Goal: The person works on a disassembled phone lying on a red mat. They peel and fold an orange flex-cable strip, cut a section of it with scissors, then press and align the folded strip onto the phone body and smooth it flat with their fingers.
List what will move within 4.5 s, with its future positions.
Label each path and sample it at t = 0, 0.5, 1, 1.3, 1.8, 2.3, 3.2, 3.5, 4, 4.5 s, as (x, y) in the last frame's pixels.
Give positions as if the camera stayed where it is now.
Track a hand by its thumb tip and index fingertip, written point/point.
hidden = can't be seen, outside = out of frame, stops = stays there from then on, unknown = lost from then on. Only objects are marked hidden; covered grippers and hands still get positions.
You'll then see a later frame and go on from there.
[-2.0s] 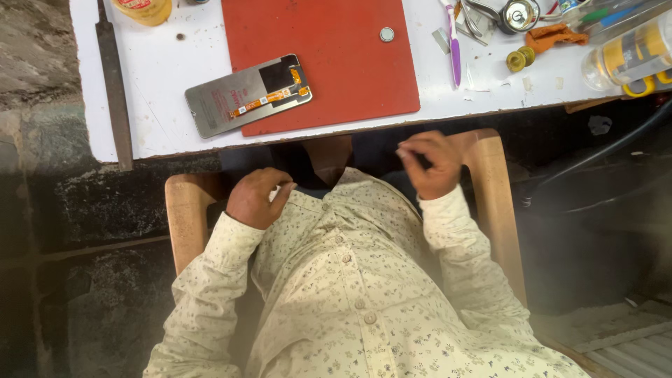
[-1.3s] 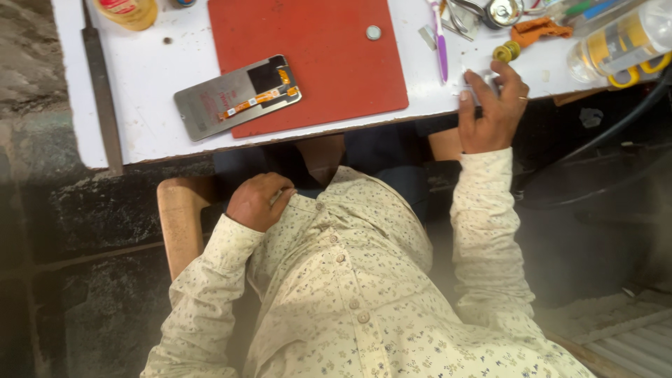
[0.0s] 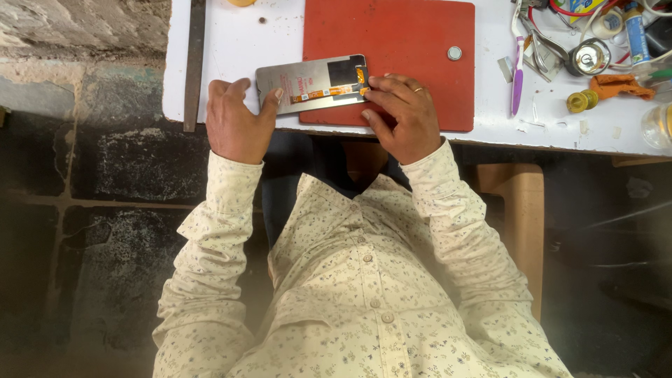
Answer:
phone display panel with silver back: (312, 84) (322, 66) (341, 67) (339, 72) (339, 75) (343, 73) (337, 78) (337, 77) (332, 79) (332, 79)
orange flex-cable strip: (320, 93) (331, 81) (347, 83) (349, 85) (354, 86) (360, 86) (366, 84) (366, 80) (386, 65) (421, 78)
left hand: (278, 95)/(245, 87) (273, 61)/(266, 44) (293, 64)/(290, 49) (296, 65)/(292, 52) (345, 103)/(342, 75) (347, 87)/(351, 72) (359, 77)/(348, 82) (360, 70)/(350, 69) (403, 69)/(393, 66) (414, 81)/(405, 66)
right hand: (368, 114)/(369, 96) (374, 108)/(380, 85) (355, 95)/(368, 80) (363, 98)/(377, 74) (379, 99)/(387, 81) (377, 99)/(381, 84) (382, 98)/(384, 80) (388, 94)/(385, 79) (386, 75)/(395, 53) (434, 72)/(452, 38)

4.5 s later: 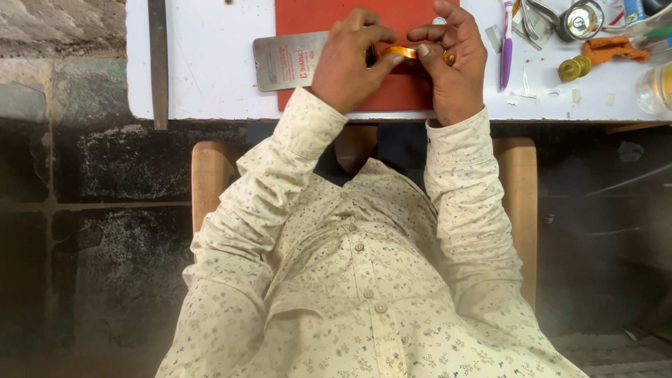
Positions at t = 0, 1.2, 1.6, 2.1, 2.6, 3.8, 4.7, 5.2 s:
left hand: (398, 56)/(388, 41) (396, 54)/(390, 60) (395, 54)/(392, 58) (399, 54)/(394, 57) (399, 57)/(396, 58) (403, 57)/(401, 52) (394, 53)/(394, 53) (410, 52)/(399, 60)
right hand: (419, 45)/(435, 7) (406, 66)/(415, 47) (408, 61)/(418, 46) (412, 59)/(415, 51) (414, 61)/(413, 52) (411, 59)/(415, 49) (423, 55)/(429, 47) (425, 52)/(433, 48)

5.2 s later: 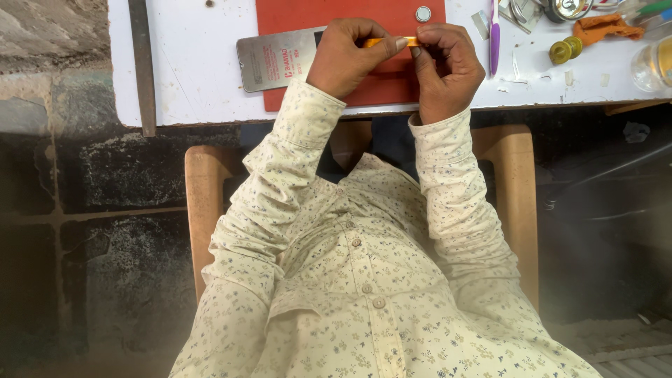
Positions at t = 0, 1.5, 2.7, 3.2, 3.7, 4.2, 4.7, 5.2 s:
orange flex-cable strip: (388, 42) (402, 45) (397, 90) (409, 87) (392, 88) (377, 91) (379, 86) (380, 81)
left hand: (399, 43)/(388, 53) (383, 71)/(378, 19) (403, 159)/(390, 98) (419, 153)/(404, 93) (395, 157)/(381, 92) (381, 160)/(366, 95) (384, 156)/(369, 91) (387, 153)/(382, 107)
right hand: (414, 42)/(421, 38) (442, 42)/(444, 36) (431, 85)/(443, 65) (433, 103)/(426, 88) (411, 111)/(404, 86) (402, 116)/(393, 95) (414, 115)/(401, 99) (429, 124)/(415, 107)

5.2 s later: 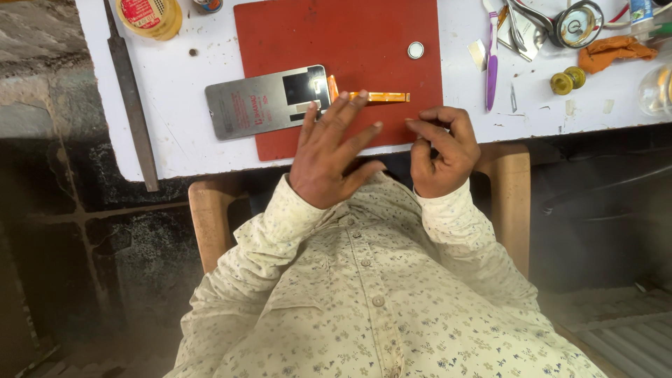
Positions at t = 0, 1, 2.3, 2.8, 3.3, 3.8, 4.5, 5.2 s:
orange flex-cable strip: (376, 97) (389, 87) (392, 83) (388, 80) (381, 82) (374, 81) (389, 72) (388, 66)
left hand: (385, 168)/(378, 124) (380, 89)/(378, 87) (378, 83)/(377, 85) (376, 81)/(373, 84) (367, 83)/(366, 85) (361, 82)/(361, 84) (375, 77)/(373, 80) (377, 74)/(382, 60)
right hand: (427, 137)/(412, 122) (416, 99)/(423, 75) (420, 82)/(426, 66) (580, 90)/(593, 86) outside outside outside (635, 262)/(616, 257)

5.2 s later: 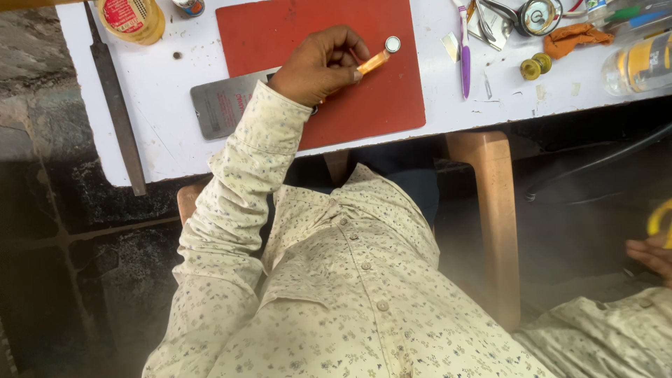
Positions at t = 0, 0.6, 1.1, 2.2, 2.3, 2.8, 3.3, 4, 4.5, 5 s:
orange flex-cable strip: (368, 66) (375, 78) (379, 87) (378, 95) (377, 96) (381, 85) (383, 90) (383, 89) (381, 90) (374, 90)
yellow-handled scissors: (662, 223) (445, 162) (418, 166) (401, 149) (398, 147) (423, 148) (439, 53) (436, 47) (442, 45) (420, 76)
left hand: (358, 75)/(361, 61) (364, 88)/(391, 68) (367, 95)/(392, 72) (365, 102)/(395, 79) (366, 102)/(395, 78) (370, 95)/(390, 46) (369, 95)/(390, 49) (379, 93)/(394, 54) (375, 89)/(388, 54) (370, 84)/(378, 43)
right hand: (617, 244)/(599, 240) (447, 214)/(431, 190) (435, 196)/(411, 189) (415, 170)/(401, 181) (412, 168)/(396, 179) (428, 176)/(423, 173) (401, 88)/(425, 72) (398, 82)/(420, 69) (398, 82)/(423, 67) (384, 97)/(417, 81)

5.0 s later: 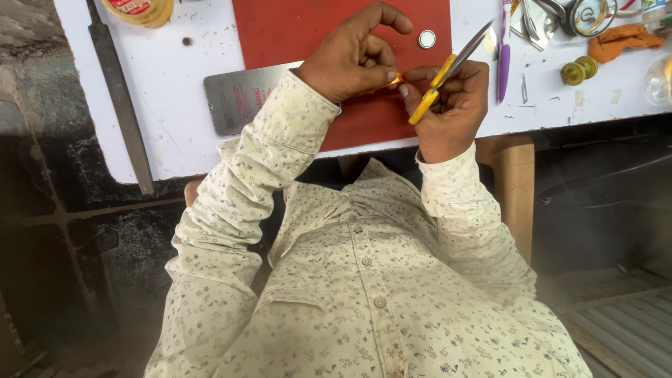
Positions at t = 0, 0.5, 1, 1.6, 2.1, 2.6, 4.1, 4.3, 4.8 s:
yellow-handled scissors: (447, 69) (460, 59) (460, 56) (464, 42) (451, 22) (442, 27) (468, 107) (448, 151) (424, 141)
left hand: (391, 74)/(403, 30) (392, 83)/(408, 30) (393, 84)/(410, 28) (400, 91)/(408, 40) (389, 83)/(387, 73) (389, 80)/(386, 71) (385, 82)/(410, 65) (387, 86)/(411, 59) (383, 95)/(414, 63)
right hand: (405, 89)/(442, 73) (407, 86)/(443, 65) (407, 84)/(442, 70) (413, 78)/(446, 60) (404, 55)/(439, 37) (404, 57)/(429, 43) (465, 135)/(451, 135) (458, 177)/(439, 183) (431, 165)/(424, 174)

